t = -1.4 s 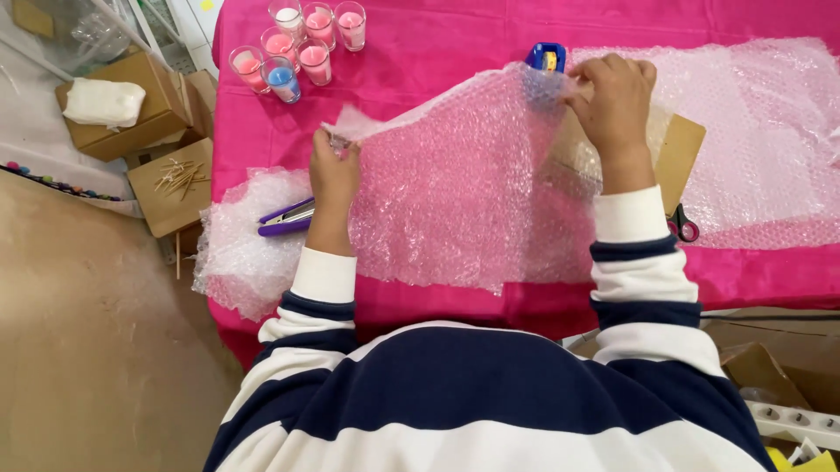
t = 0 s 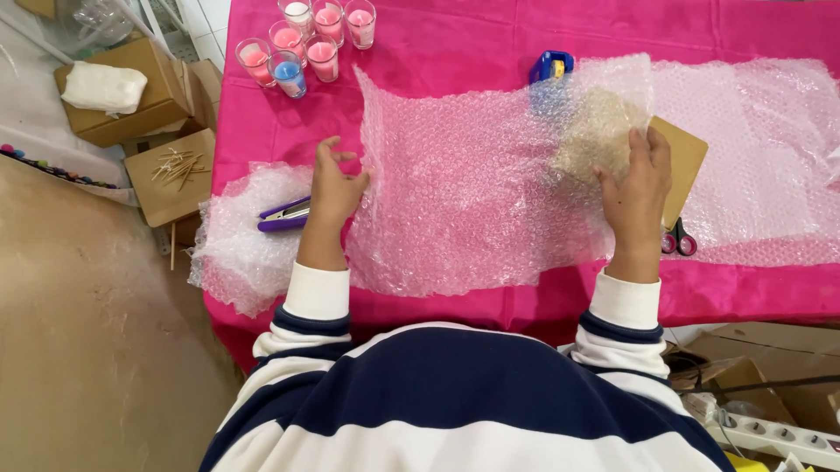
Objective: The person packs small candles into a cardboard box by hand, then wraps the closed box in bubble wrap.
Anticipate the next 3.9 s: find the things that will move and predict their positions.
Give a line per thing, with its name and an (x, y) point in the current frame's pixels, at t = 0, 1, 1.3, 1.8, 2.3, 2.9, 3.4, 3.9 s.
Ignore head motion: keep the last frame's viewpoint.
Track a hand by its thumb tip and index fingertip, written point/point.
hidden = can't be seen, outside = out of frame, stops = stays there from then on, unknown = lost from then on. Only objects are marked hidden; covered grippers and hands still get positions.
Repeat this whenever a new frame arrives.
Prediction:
clear bubble wrap sheet: (491, 184) (469, 164) (467, 180) (465, 182) (460, 183) (449, 178) (448, 174) (461, 171)
closed flat brown cardboard box: (633, 164) (633, 164) (633, 164) (633, 164) (631, 166) (627, 159) (629, 155) (673, 154)
left hand: (368, 176)/(339, 142) (452, 282)/(448, 301) (413, 246)/(432, 247) (434, 255)/(432, 201) (482, 205)/(475, 168) (526, 220)/(522, 182) (522, 223)/(521, 176) (536, 186)/(530, 170)
right hand: (597, 169)/(634, 131) (532, 170)/(571, 120) (547, 188)/(584, 145) (616, 170)/(666, 154) (680, 181)/(666, 210) (668, 172)/(662, 195) (672, 176)/(666, 170) (720, 197)/(712, 178)

